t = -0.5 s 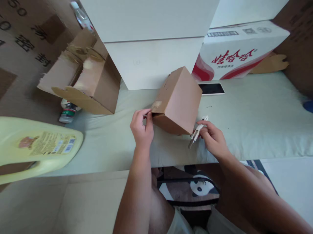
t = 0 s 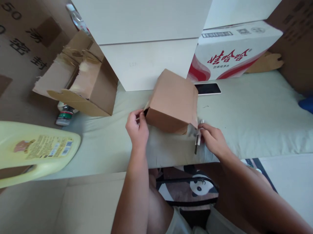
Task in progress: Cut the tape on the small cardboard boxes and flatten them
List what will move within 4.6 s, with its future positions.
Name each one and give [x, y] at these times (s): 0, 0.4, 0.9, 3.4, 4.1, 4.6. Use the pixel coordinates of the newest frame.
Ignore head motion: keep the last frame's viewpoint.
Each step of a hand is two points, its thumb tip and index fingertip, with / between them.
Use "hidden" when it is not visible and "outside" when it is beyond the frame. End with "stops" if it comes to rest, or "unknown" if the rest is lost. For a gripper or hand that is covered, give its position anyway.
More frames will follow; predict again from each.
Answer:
small brown cardboard box: [172, 102] [176, 103] [179, 105] [175, 117] stops
white utility knife: [199, 136] [202, 143] [198, 151] stops
left hand: [141, 112]/[144, 111] [144, 114]/[146, 113] [149, 113]/[148, 115] [151, 116]/[149, 113] stops
right hand: [200, 130]/[194, 132] [195, 131]/[198, 138] [194, 133]/[191, 122] [198, 132]/[192, 133] [195, 130]/[189, 133] [194, 131]/[191, 136]

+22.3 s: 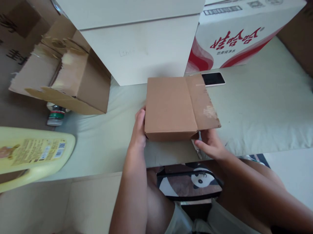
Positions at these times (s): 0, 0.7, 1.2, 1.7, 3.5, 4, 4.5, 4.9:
small brown cardboard box: [176, 107] [184, 106] [185, 101] [180, 101] [171, 88] [180, 87] [188, 86] [191, 87]
white utility knife: [197, 148] [197, 148] [197, 148] [197, 148] hidden [229, 169] [232, 170] [234, 171]
left hand: [142, 108]/[151, 107] [156, 114]/[155, 106] [167, 130]/[160, 102] [154, 120]/[152, 105] [159, 134]/[151, 115] [175, 137]/[164, 119] [182, 143]/[169, 121] [191, 146]/[174, 122]
right hand: [193, 140]/[189, 123] [214, 121]/[202, 116] [216, 121]/[211, 118] [206, 125]/[208, 125] unknown

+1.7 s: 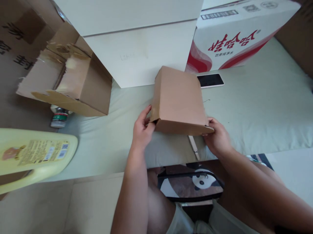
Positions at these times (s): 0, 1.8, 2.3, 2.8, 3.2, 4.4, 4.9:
small brown cardboard box: [179, 102] [169, 91] [177, 89] [185, 89] [188, 90] [181, 91] [188, 90]
white utility knife: [194, 147] hidden [228, 167] [230, 168] [233, 168] hidden [230, 168]
left hand: [154, 121]/[152, 107] [158, 134]/[151, 117] [173, 137]/[163, 120] [180, 143]/[168, 122] [189, 146]/[173, 122] [176, 133]/[168, 122] [181, 136]/[172, 125]

